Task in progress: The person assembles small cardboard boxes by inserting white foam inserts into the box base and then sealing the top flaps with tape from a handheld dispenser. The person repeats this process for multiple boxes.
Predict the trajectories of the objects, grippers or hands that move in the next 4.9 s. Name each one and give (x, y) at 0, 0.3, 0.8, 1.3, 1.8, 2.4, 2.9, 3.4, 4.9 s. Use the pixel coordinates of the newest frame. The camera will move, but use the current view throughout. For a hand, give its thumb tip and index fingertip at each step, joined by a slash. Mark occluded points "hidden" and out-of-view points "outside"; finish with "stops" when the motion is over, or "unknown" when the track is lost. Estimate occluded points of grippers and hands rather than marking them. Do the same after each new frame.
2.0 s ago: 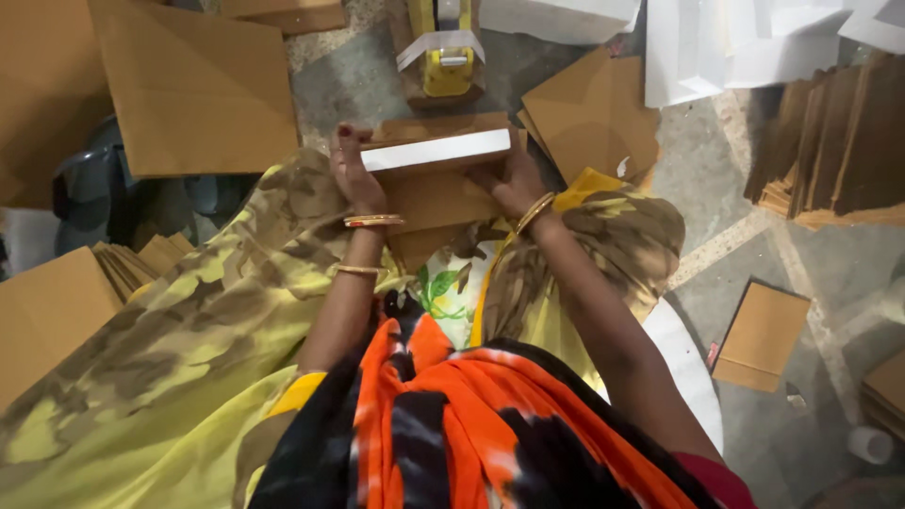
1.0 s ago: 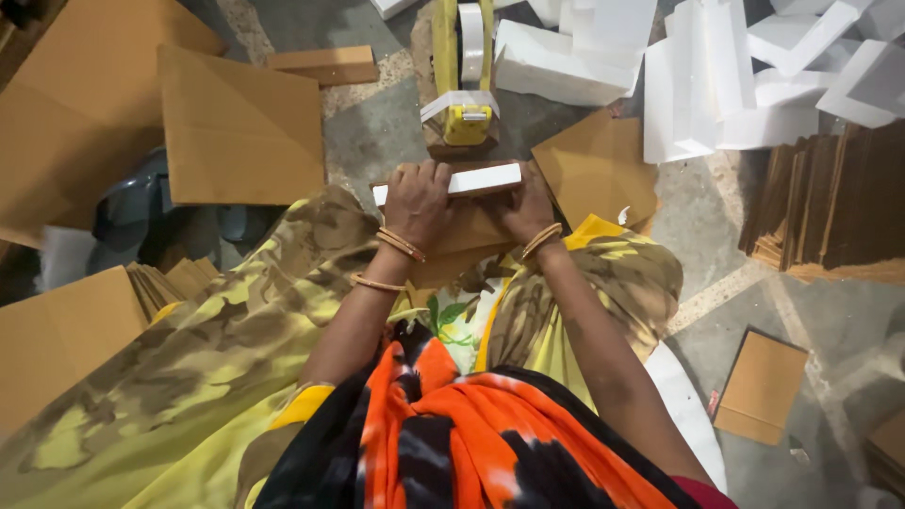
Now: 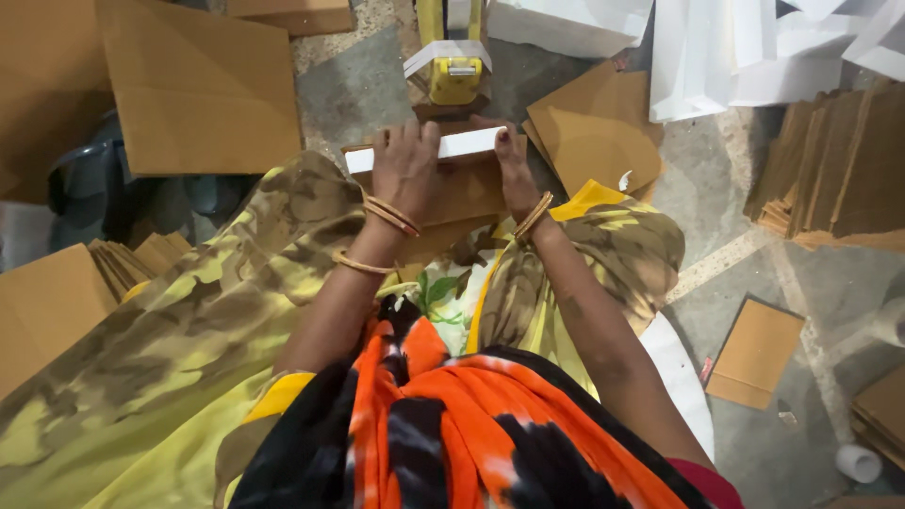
white foam corner piece clad in brown cardboard: (441, 170) (445, 171) (448, 168) (444, 166) (443, 174) (441, 167) (445, 175) (451, 175) (503, 159)
left hand: (440, 160)/(430, 136) (453, 162)/(436, 141) (435, 149)/(434, 139) (435, 156)/(431, 137) (435, 162)/(431, 139) (434, 160)/(430, 138) (441, 166)/(440, 145) (453, 176)/(450, 146) (439, 144)/(448, 123)
right hand: (505, 132)/(479, 122) (530, 100)/(498, 103) (481, 92)/(478, 95) (486, 161)/(483, 157) (496, 160)/(510, 134) (481, 102)/(496, 45) (482, 132)/(500, 77) (505, 138)/(496, 118) (460, 178)/(455, 176)

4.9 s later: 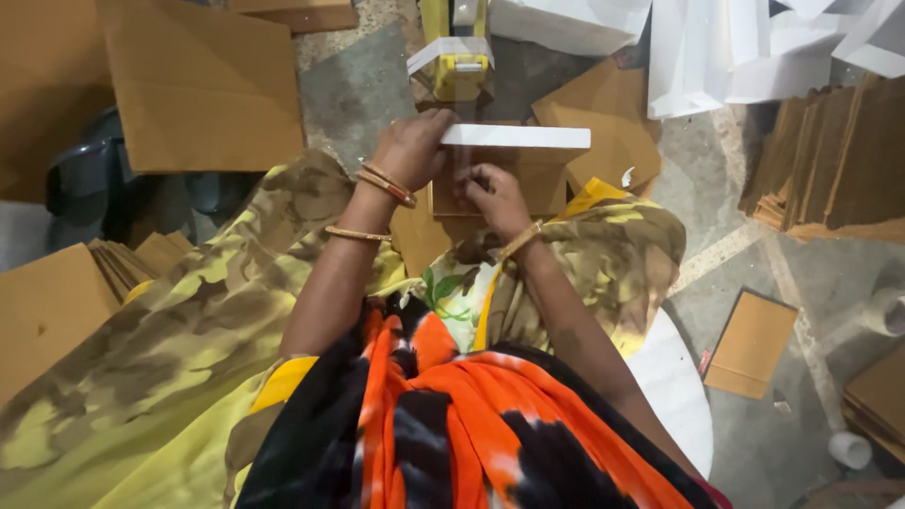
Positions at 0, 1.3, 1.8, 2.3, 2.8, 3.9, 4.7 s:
white foam corner piece clad in brown cardboard: (506, 161) (510, 165) (507, 197) (507, 197) (500, 140) (445, 177) (452, 166)
left hand: (442, 146)/(452, 124) (459, 161)/(451, 128) (459, 200)/(455, 157) (461, 194)/(461, 161) (471, 170)/(445, 118) (443, 154)/(443, 125) (450, 153)/(450, 121)
right hand: (462, 179)/(458, 177) (468, 108)/(488, 37) (463, 148)/(463, 104) (464, 129)/(484, 89) (540, 153)/(552, 124) (492, 124)/(488, 123) (501, 159)/(524, 104)

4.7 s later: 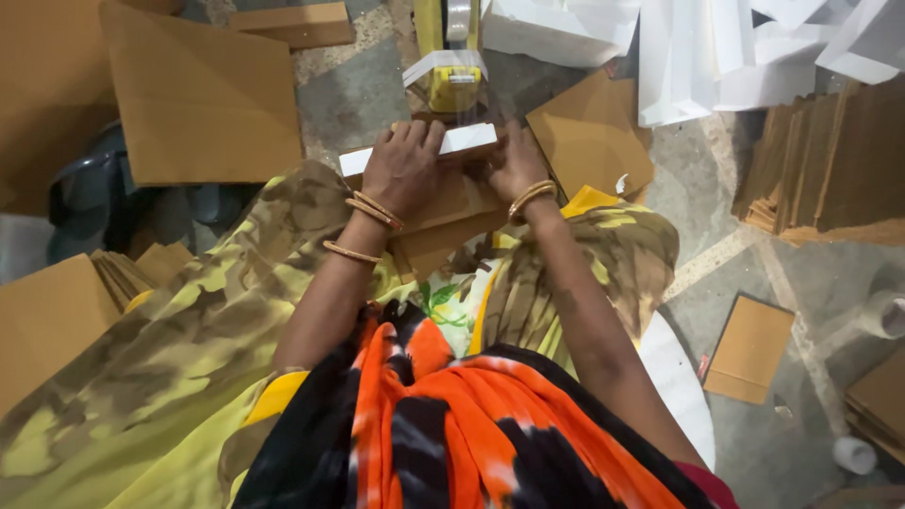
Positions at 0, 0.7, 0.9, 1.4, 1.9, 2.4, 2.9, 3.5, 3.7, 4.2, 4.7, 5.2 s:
white foam corner piece clad in brown cardboard: (441, 173) (442, 182) (440, 191) (445, 186) (463, 175) (478, 184) (483, 174) (497, 172) (497, 171) (494, 167) (490, 172) (492, 196)
left hand: (439, 159)/(437, 129) (440, 165)/(443, 132) (447, 182)/(457, 152) (448, 177)/(461, 153) (427, 172)/(428, 138) (415, 162)/(423, 141) (429, 153)/(436, 134) (431, 167)/(441, 138) (450, 168)/(447, 138) (456, 167)/(447, 137) (449, 172)/(443, 141) (452, 198)/(447, 163)
right hand: (490, 166)/(510, 112) (462, 124)/(472, 54) (482, 155)/(481, 97) (502, 168)/(502, 146) (489, 178)/(508, 154) (510, 76)/(505, 71) (467, 55)/(464, 67) (452, 182)/(447, 177) (453, 183)/(447, 178) (467, 196)/(468, 182) (454, 122)/(474, 56) (460, 154)/(469, 108)

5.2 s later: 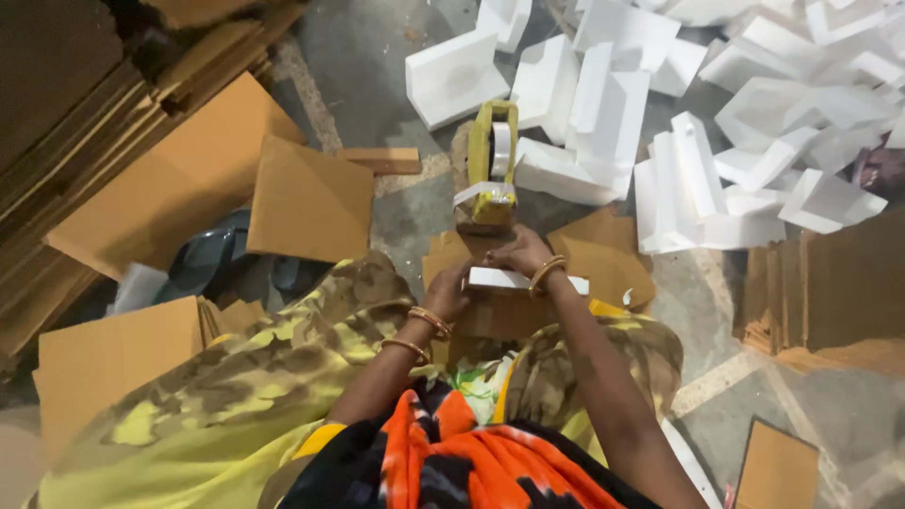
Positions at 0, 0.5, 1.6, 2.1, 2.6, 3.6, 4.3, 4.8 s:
white foam corner piece clad in brown cardboard: (516, 297) (515, 313) (494, 282) hidden hidden hidden hidden hidden
L-shaped white foam piece: (568, 173) (568, 173) (568, 173) (571, 174) (585, 176) (591, 250) (484, 299) (608, 266)
brown cardboard sheet: (472, 318) (472, 318) (472, 318) (472, 318) (478, 304) (462, 289) (469, 256) (455, 268)
left hand: (482, 294)/(481, 266) (492, 315)/(499, 284) (473, 290)/(472, 246) (315, 219)/(305, 203) (455, 290)/(448, 242) (449, 290)/(446, 264) (443, 252)/(447, 238) (415, 245)/(422, 245)
right hand: (492, 261)/(502, 229) (495, 275)/(484, 258) (525, 300)/(522, 260) (588, 203)/(599, 180) (583, 191)/(595, 172) (597, 283)/(612, 271) (491, 350)/(485, 335) (602, 316)/(628, 301)

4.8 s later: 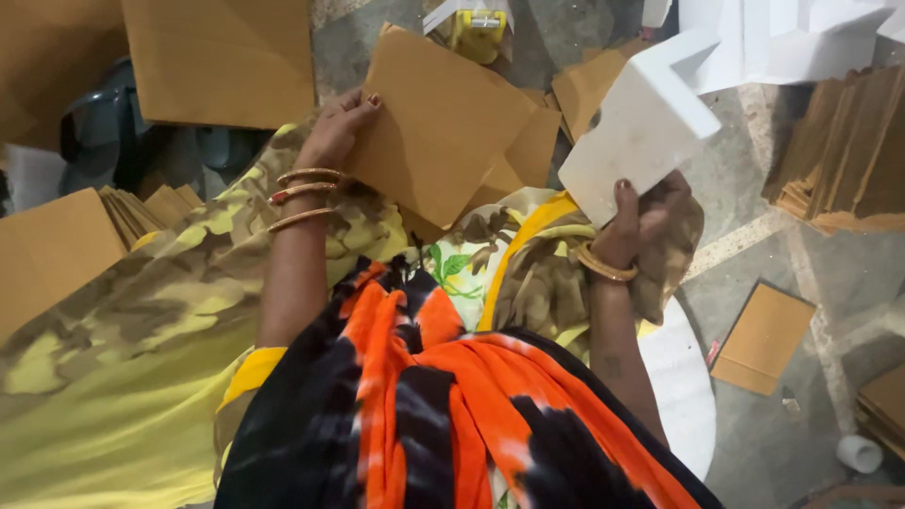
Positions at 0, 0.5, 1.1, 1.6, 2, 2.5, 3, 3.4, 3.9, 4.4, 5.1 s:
L-shaped white foam piece: (639, 124) (612, 110) (599, 112) (594, 115) (605, 112) (608, 114) (617, 115) (607, 113) (601, 110) (615, 112) (469, 168)
brown cardboard sheet: (436, 124) (449, 130) (269, 17) hidden hidden hidden hidden hidden hidden hidden hidden
brown cardboard sheet: (506, 167) (506, 167) (506, 167) (464, 157) (438, 146) (450, 152) (463, 161) (464, 158) (462, 159) (472, 159) (460, 101)
left hand: (379, 98)/(390, 97) (392, 127)/(401, 107) (168, 23)/(177, 4) (410, 133)/(400, 103) (366, 106)/(363, 102) (373, 118)/(375, 104) (432, 174)/(426, 130) (417, 155)/(387, 87) (494, 151)/(500, 88) (473, 144)/(470, 99) (387, 101)/(404, 99)
right hand: (617, 188)/(654, 167) (598, 174)/(633, 159) (592, 173)/(624, 154) (590, 173)/(622, 153) (599, 168)/(630, 152) (600, 169)/(631, 154) (609, 169)/(638, 152) (601, 169)/(632, 153) (596, 170)/(625, 152) (602, 172)/(635, 157) (481, 217)/(465, 201)

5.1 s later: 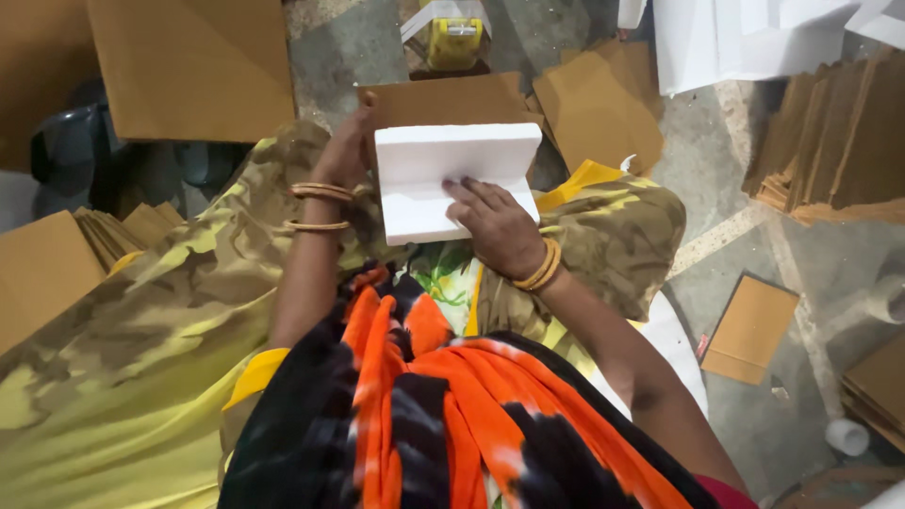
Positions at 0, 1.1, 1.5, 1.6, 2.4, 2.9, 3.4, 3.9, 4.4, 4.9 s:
L-shaped white foam piece: (455, 177) (449, 165) (441, 168) (441, 163) (439, 137) (442, 137) (439, 136) stops
brown cardboard sheet: (444, 107) (439, 99) (422, 101) (422, 94) (428, 90) (421, 89) hidden hidden hidden hidden
small brown cardboard sheet: (600, 109) (600, 109) (600, 109) (600, 109) (600, 109) (603, 106) (603, 103) (599, 109) (600, 90) (614, 90)
left hand: (371, 110)/(388, 107) (367, 118)/(379, 119) (360, 113)/(374, 117) (364, 109)/(379, 118) (431, 136)/(427, 105) (437, 133)/(427, 101) stops
right hand: (469, 224)/(453, 208) (450, 208)/(418, 180) (451, 217)/(417, 190) (452, 215)/(419, 186) (518, 148)/(523, 123) (575, 166)/(613, 96) (582, 154)/(606, 99) (601, 144)/(658, 99) (600, 121)/(658, 89) (595, 115)/(634, 77)

